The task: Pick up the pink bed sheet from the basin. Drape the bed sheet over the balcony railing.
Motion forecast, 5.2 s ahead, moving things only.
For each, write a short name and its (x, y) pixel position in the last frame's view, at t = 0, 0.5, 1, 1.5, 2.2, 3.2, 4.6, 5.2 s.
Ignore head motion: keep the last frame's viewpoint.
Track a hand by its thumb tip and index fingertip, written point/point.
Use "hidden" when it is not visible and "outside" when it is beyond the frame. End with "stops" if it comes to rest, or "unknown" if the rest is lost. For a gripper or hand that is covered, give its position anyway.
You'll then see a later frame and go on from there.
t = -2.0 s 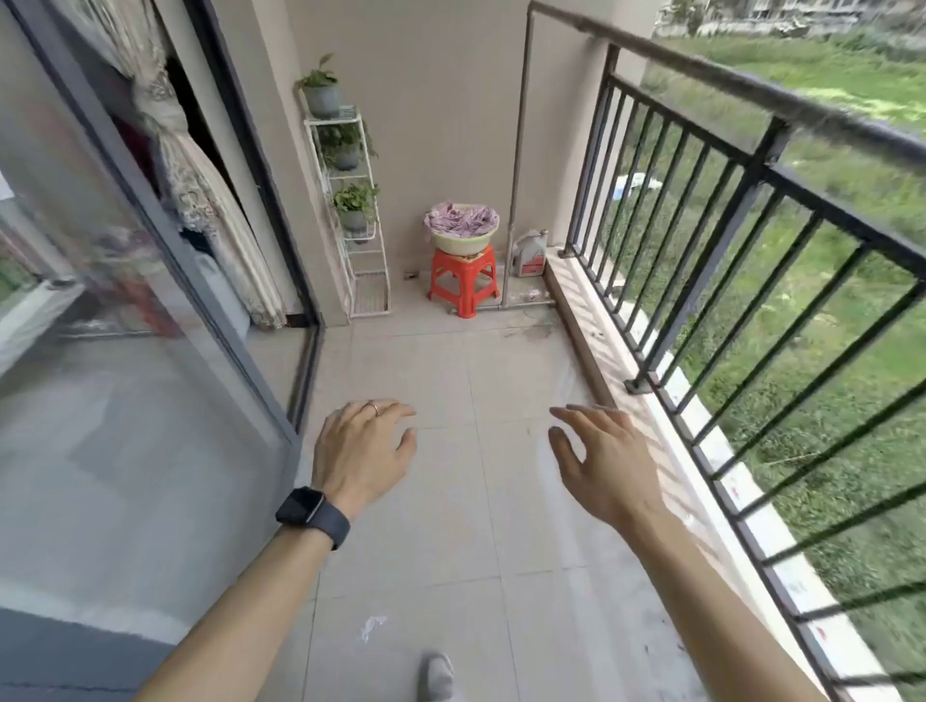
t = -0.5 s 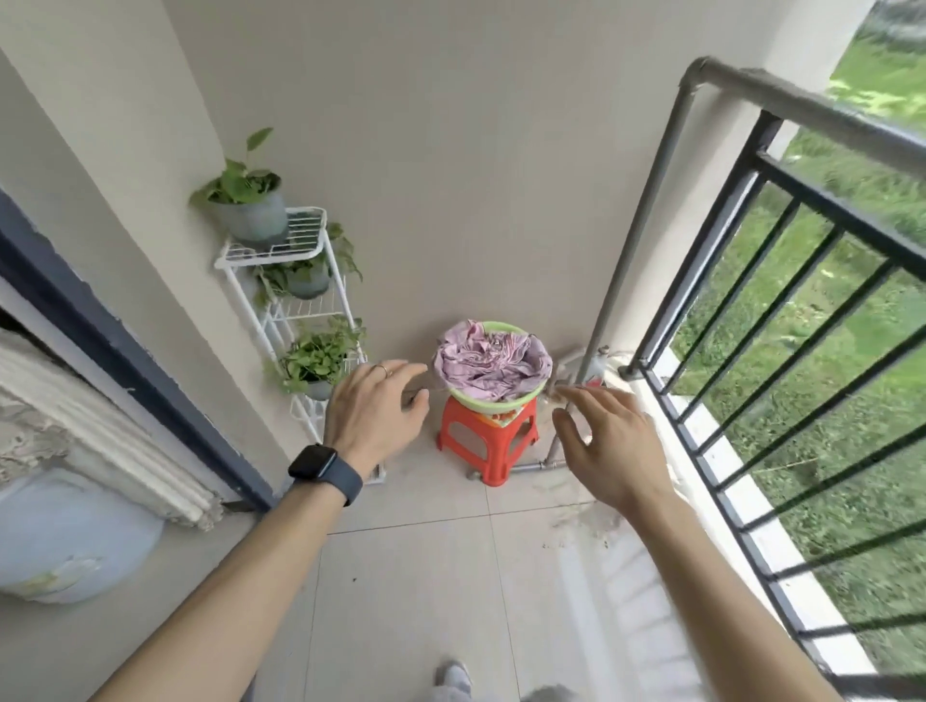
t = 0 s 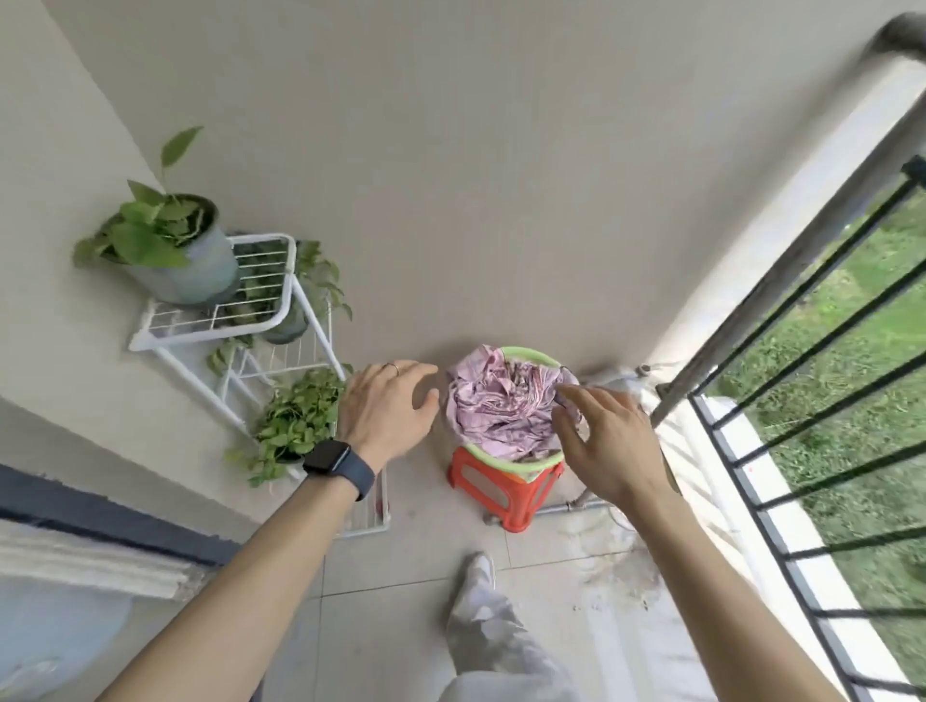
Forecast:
pink floral bed sheet: (506, 405) (506, 405) (506, 405) (513, 388) (519, 289) (528, 228) (574, 145) (765, 48)
left hand: (433, 391)/(433, 369) (449, 309)/(451, 303) (462, 386)/(466, 367) (466, 399)/(475, 382) (521, 198)/(541, 199) (527, 60)/(524, 50) outside outside
right hand: (560, 412)/(559, 393) (509, 324)/(511, 323) (506, 380)/(534, 379) (517, 384)/(522, 385) (566, 255)/(598, 247) (640, 71)/(647, 38) outside outside

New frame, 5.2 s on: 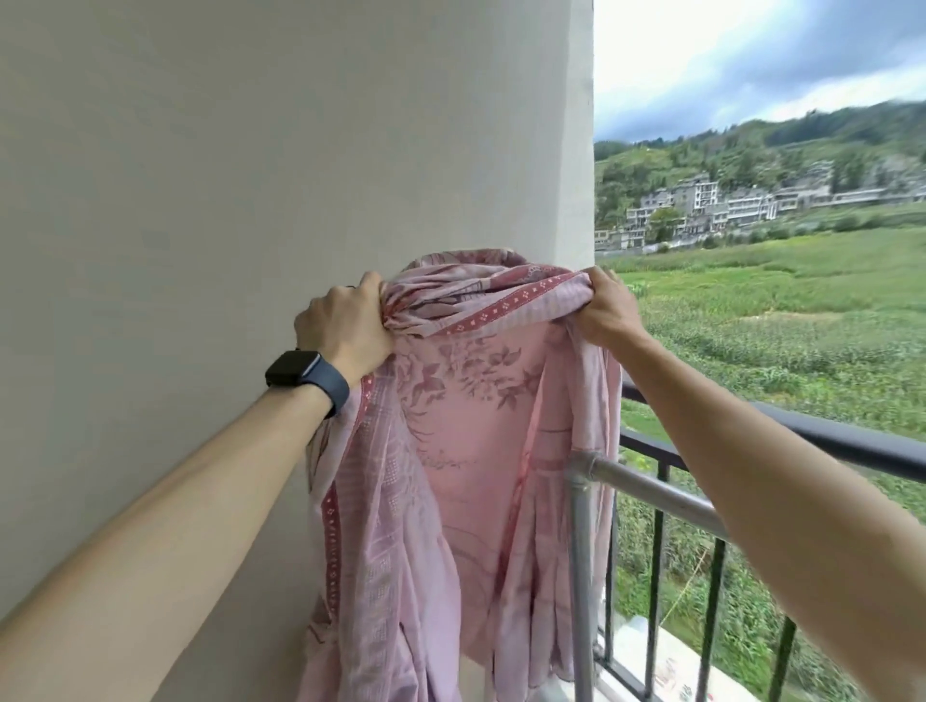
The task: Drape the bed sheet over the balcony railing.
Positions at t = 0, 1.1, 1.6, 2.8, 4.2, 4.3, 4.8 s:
pink floral bed sheet: (460, 470) outside hidden hidden outside outside outside
left hand: (387, 314)/(373, 299) outside outside outside (608, 382)/(617, 385) (669, 385)/(675, 390) (656, 371)/(650, 382)
right hand: (563, 312)/(573, 290) outside outside unknown

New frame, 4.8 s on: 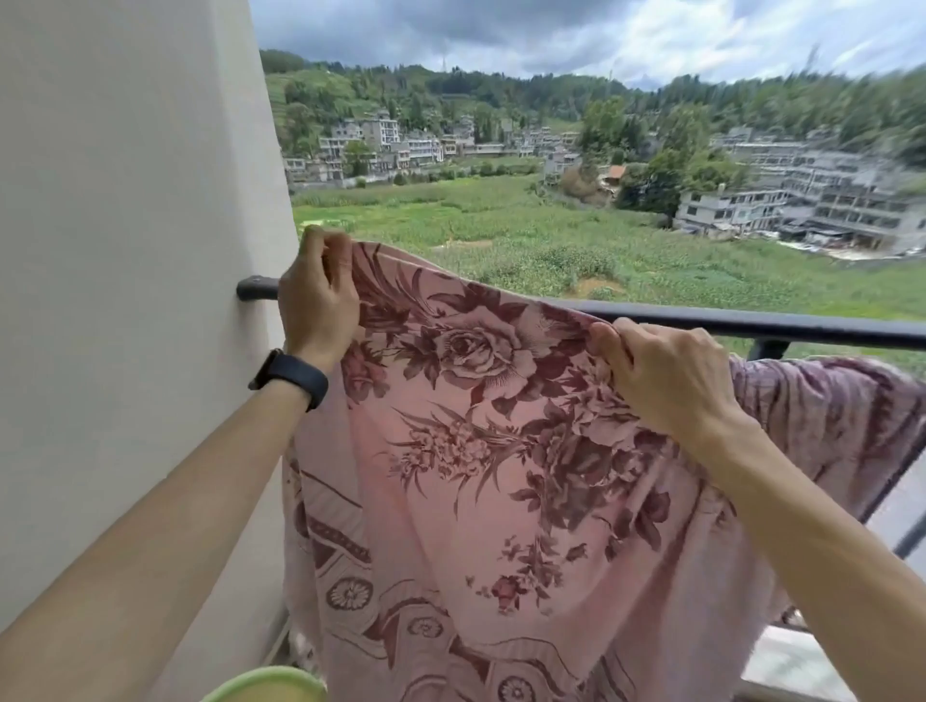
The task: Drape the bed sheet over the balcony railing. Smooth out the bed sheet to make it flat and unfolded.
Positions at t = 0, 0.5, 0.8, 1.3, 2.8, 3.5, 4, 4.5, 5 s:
pink floral bed sheet: (543, 485) (591, 507) (599, 509) (668, 536) (503, 506) (605, 508) (490, 493) (511, 498) (511, 519)
left hand: (340, 234)/(340, 249) (496, 320)/(471, 366) (463, 332)/(440, 333) (522, 334)/(492, 346) (401, 318)/(386, 343) (355, 317)/(355, 320) (276, 338)/(283, 345) (347, 313)/(350, 320) (378, 326)/(386, 327)
right hand: (601, 322)/(631, 357) (749, 377)/(756, 363) (785, 365)/(774, 368) (839, 366)/(809, 366) (552, 315)/(587, 301) (526, 341)/(523, 324) (368, 336)/(384, 341) (531, 316)/(534, 326) (498, 363)/(521, 354)

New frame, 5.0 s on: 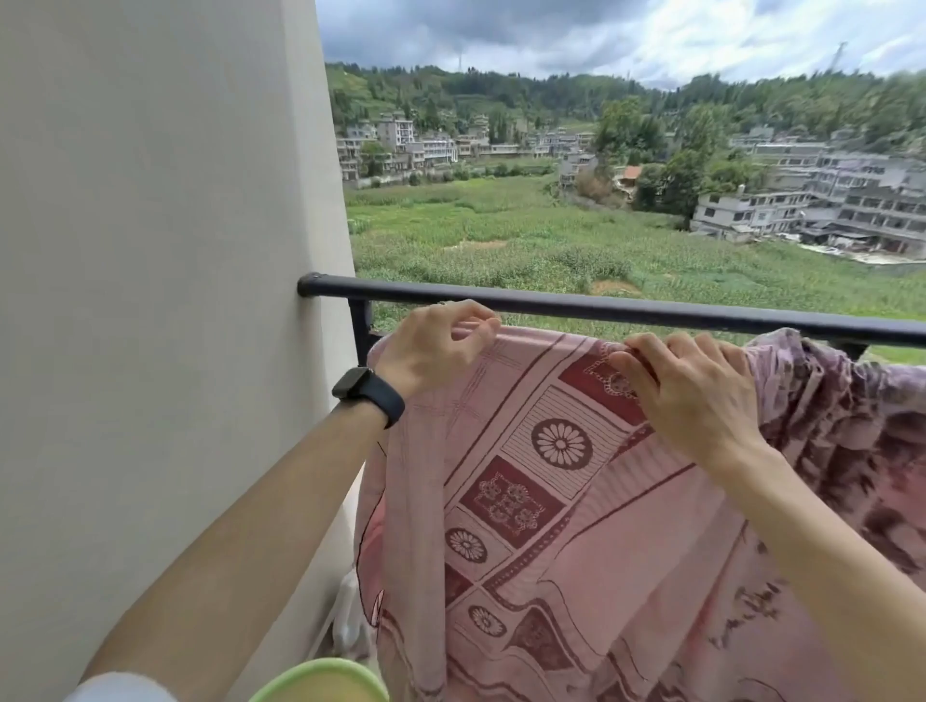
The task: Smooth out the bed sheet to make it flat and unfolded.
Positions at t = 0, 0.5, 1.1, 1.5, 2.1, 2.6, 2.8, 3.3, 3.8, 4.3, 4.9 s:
pink floral bed sheet: (637, 514) (696, 538) (734, 547) (722, 563) (622, 511) (585, 512) (605, 517) (637, 526) (738, 520) (820, 547) (844, 546)
left hand: (493, 319)/(493, 321) (519, 300)/(495, 334) (457, 313)/(434, 343) (411, 322)/(411, 328) (380, 292)/(384, 307) (400, 352)/(394, 331) (406, 360)/(401, 328) (401, 343)/(388, 331) (666, 353)/(640, 345) (767, 349)/(725, 354) (791, 351)/(751, 368)
right hand: (619, 357)/(632, 349) (563, 343)/(566, 344) (721, 350)/(740, 368) (648, 365)/(663, 356) (515, 325)/(518, 323) (500, 348)/(513, 334) (539, 350)/(551, 333) (602, 353)/(622, 350) (800, 382)/(791, 371) (907, 386)/(893, 369) outside

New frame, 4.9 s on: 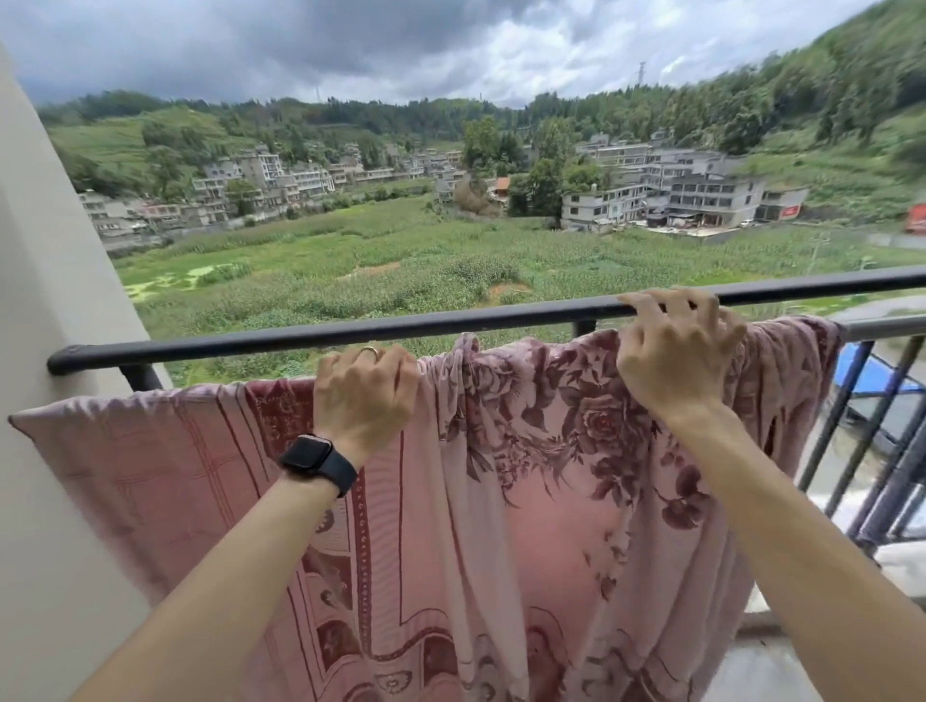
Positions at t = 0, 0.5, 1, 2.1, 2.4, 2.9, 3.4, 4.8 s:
pink floral bed sheet: (470, 514) (495, 526) (562, 543) (548, 497) (604, 496) (735, 478) (765, 489) outside
left hand: (403, 358)/(395, 376) (425, 353)/(421, 367) (447, 351)/(433, 364) (515, 346)/(498, 357) (752, 331)/(714, 333) (743, 329)/(698, 343) (914, 313)/(854, 331) outside
right hand: (640, 324)/(635, 305) (740, 307)/(741, 335) (630, 336)/(632, 354) (785, 332)/(773, 316) (815, 324)/(792, 320) outside outside/(922, 317) outside

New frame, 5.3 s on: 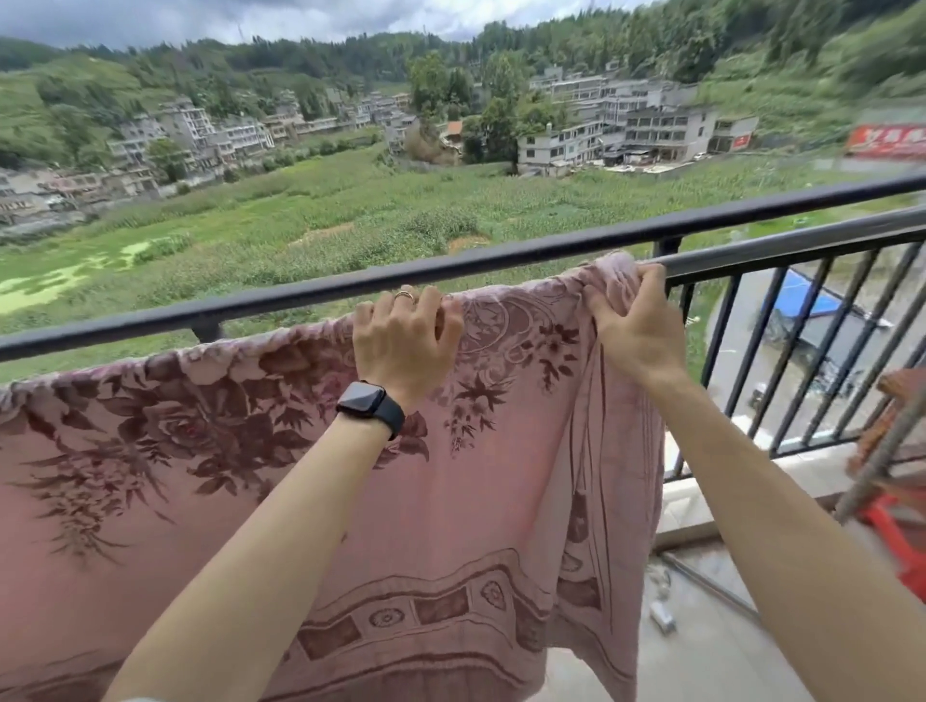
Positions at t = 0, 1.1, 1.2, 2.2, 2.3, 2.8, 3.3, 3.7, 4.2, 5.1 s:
pink floral bed sheet: (347, 499) (501, 478) (498, 485) (602, 408) (609, 402) (721, 412) (773, 401) (832, 376) (847, 371) outside
left hand: (452, 304)/(431, 311) (618, 291)/(590, 275) (616, 291)/(588, 277) (756, 281)/(745, 235) (755, 278)/(747, 233) (753, 291)/(745, 230) (801, 287)/(797, 223) (828, 276)/(842, 208) outside outside
right hand: (589, 284)/(623, 286) (714, 272)/(707, 282) (715, 277)/(708, 281) (833, 253)/(851, 242) (863, 241)/(869, 231) (899, 242)/(881, 235) outside/(897, 257) outside outside outside

